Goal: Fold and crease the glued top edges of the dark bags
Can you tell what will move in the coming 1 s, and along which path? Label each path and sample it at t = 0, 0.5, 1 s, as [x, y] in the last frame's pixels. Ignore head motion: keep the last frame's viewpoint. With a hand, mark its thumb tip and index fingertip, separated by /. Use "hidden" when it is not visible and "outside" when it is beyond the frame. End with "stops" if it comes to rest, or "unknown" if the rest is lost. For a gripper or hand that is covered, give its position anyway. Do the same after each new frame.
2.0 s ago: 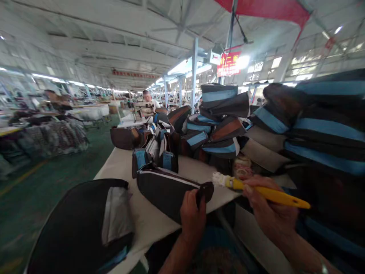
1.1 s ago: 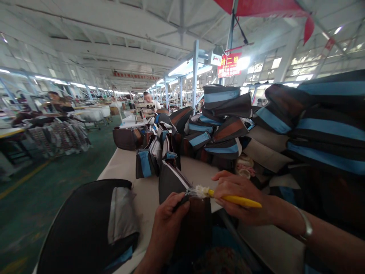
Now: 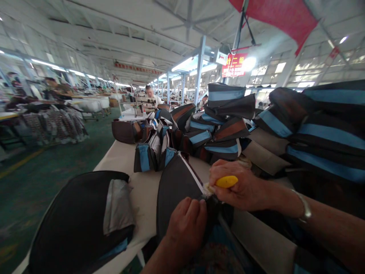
yellow-handled glue brush: [221, 183] [222, 181] [194, 198]
dark bag with brown stripe: [181, 194] [183, 195] [167, 195]
left hand: [204, 211]/[207, 206] [198, 212]/[203, 205] [154, 215]/[159, 210]
right hand: [216, 188]/[215, 191] [218, 183]/[217, 187] [200, 186]/[202, 195]

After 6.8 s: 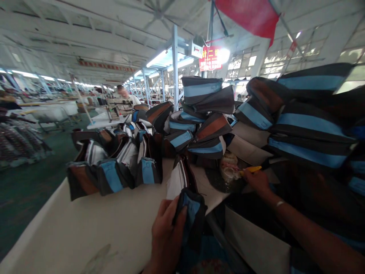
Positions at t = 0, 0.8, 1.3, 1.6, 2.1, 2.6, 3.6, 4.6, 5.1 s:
yellow-handled glue brush: [249, 170] [251, 187] [223, 169] [225, 182] [221, 181] [237, 167] [249, 189] [212, 228] [250, 197]
dark bag with blue stripe and grey pocket: [185, 202] [193, 205] [194, 206] [191, 206] [195, 205] [184, 209] [173, 231] [160, 249] [129, 248]
left hand: [184, 209]/[185, 201] [197, 203]/[201, 200] [199, 206]/[202, 211] [197, 210]/[203, 200] [210, 223]/[215, 212] [186, 221]/[191, 210] [160, 221]/[166, 217] [125, 224]/[131, 221] [59, 234]/[57, 228]
right hand: [243, 167]/[246, 174] [244, 192]/[243, 194] [210, 175]/[211, 178] [217, 188]/[218, 190] [216, 190]/[223, 195] [227, 165]/[229, 168] [234, 187]/[233, 192] [186, 221]/[179, 227] [235, 195]/[236, 204]

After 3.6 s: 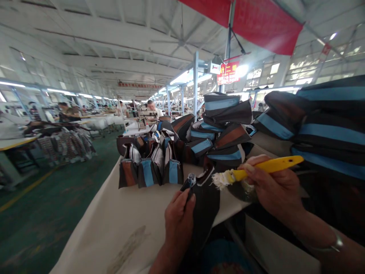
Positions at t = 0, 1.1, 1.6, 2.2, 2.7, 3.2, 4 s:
yellow-handled glue brush: [257, 170] [232, 185] [261, 182] [242, 196] [220, 181] [218, 189] [203, 229]
dark bag with blue stripe and grey pocket: [202, 205] [194, 214] [164, 223] [165, 216] [167, 216] [166, 215] [163, 219]
left hand: [193, 197]/[197, 196] [173, 192]/[173, 194] [126, 200]/[122, 197] [188, 222]/[186, 212] [183, 221]/[183, 212] [179, 220]/[179, 213] [181, 220]/[184, 212]
right hand: [246, 169]/[246, 172] [216, 183]/[214, 181] [250, 181]/[250, 187] [233, 194]/[237, 206] [209, 179]/[209, 185] [207, 190]/[205, 190] [202, 223]/[198, 227]

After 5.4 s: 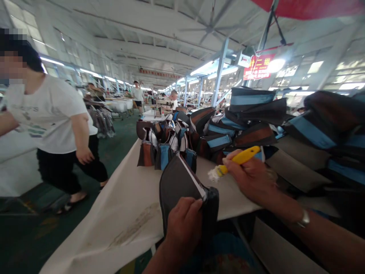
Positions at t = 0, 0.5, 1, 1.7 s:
yellow-handled glue brush: [234, 161] [209, 180] [180, 203] [173, 168]
dark bag with blue stripe and grey pocket: [187, 198] [163, 215] [167, 218] [163, 223]
left hand: [198, 208]/[202, 205] [146, 218]/[154, 212] [152, 219]/[156, 203] [150, 201]/[154, 201]

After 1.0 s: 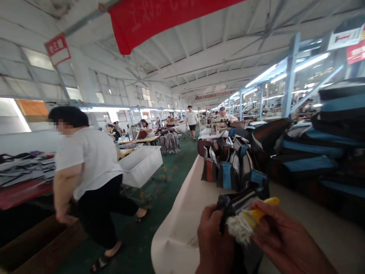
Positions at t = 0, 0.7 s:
yellow-handled glue brush: [254, 216] [243, 181]
left hand: [225, 223]/[228, 211] [223, 205]/[225, 207]
right hand: [260, 202]/[261, 213] [240, 177]/[240, 182]

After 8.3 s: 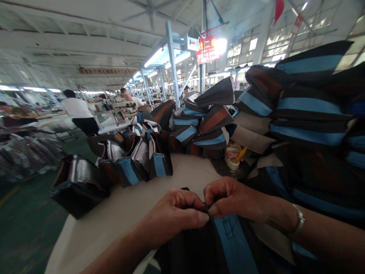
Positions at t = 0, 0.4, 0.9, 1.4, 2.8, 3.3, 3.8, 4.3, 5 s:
dark bag with blue stripe: [214, 242] [203, 241] [208, 255] [227, 265] outside outside outside outside outside
left hand: [207, 223]/[204, 224] [196, 218]/[195, 223] [200, 224]/[200, 232] [218, 233]/[216, 237] [238, 266]/outside outside outside outside outside
right hand: [211, 218]/[210, 214] [202, 223]/[204, 212] [210, 220]/[206, 219] [233, 232]/[226, 223] [251, 263]/[252, 253] [190, 260]/[192, 258] outside/[201, 271] outside/[207, 269] outside

